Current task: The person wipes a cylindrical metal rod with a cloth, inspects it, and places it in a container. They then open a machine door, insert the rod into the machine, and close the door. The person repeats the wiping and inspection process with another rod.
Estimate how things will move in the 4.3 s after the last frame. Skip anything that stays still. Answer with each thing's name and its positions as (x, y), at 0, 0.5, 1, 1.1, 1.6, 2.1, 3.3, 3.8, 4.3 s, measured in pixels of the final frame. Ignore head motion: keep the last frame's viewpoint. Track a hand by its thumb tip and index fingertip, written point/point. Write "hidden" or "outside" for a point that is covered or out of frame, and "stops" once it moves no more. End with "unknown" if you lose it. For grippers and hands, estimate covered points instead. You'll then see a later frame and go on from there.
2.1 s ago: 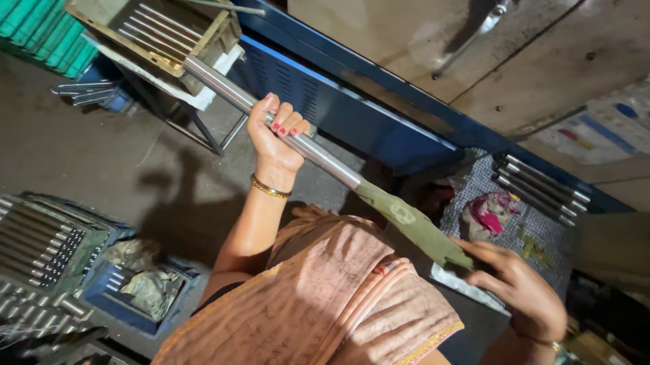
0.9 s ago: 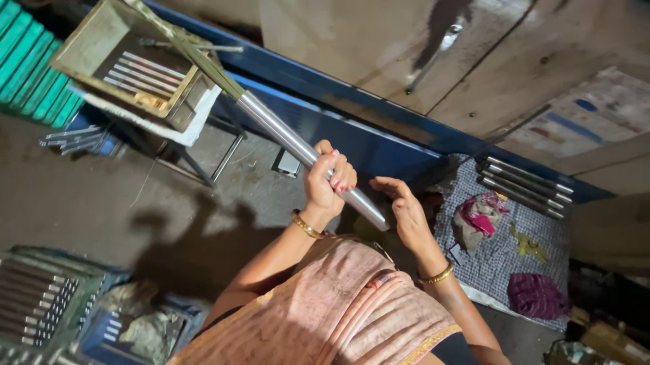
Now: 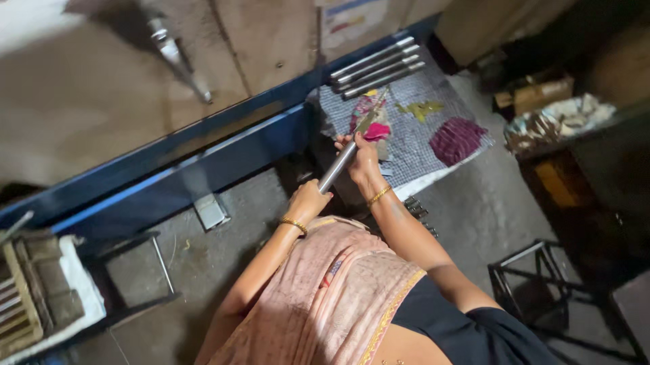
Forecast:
shiny steel tube: (327, 182) (351, 166) (362, 152) (362, 148) (365, 147) (355, 156) (321, 148) (302, 161) (210, 239)
olive green cloth on a cleaning rod: (364, 124) (405, 142) (425, 130) (421, 121) (413, 111) (435, 136) (421, 131) (419, 136) (419, 136)
left hand: (332, 195)/(320, 191) (360, 174)/(353, 166) (371, 161)/(365, 153) (373, 157)/(363, 151) (370, 155)/(360, 150) (368, 160)/(363, 154) (330, 149)/(323, 147) (305, 171)/(299, 169) (225, 226)/(216, 234)
right hand: (359, 128)/(347, 135) (422, 119)/(415, 120) (456, 99)/(441, 98) (449, 92)/(430, 91) (405, 108)/(395, 111) (460, 112)/(443, 110) (415, 120)/(414, 126) (328, 154)/(320, 136) (271, 232)/(262, 216)

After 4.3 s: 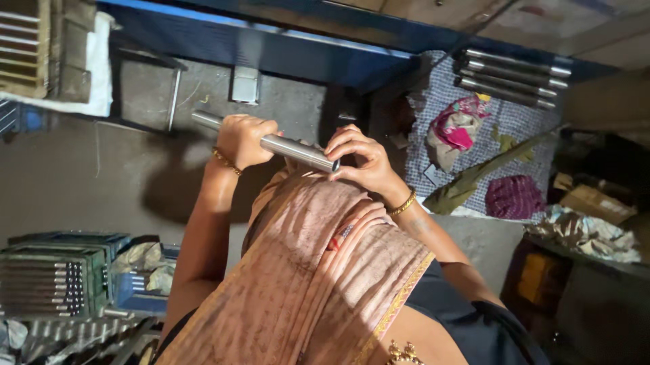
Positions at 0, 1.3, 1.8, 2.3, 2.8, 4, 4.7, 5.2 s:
shiny steel tube: (266, 141) (178, 238) (187, 201) (150, 196) (175, 224) (168, 164) (363, 125) (554, 190)
left hand: (282, 135)/(269, 136) (220, 208)/(213, 197) (215, 199)/(208, 197) (103, 184)/(123, 198) (175, 171)/(184, 187) (158, 167)/(159, 161) (268, 93)/(279, 103) (410, 167)/(410, 164)
right hand: (329, 180)/(331, 160) (155, 275)/(136, 251) (166, 244)/(145, 214) (213, 221)/(197, 192) (154, 266)/(139, 248) (251, 192)/(248, 175) (362, 135)/(355, 109) (534, 192)/(524, 179)

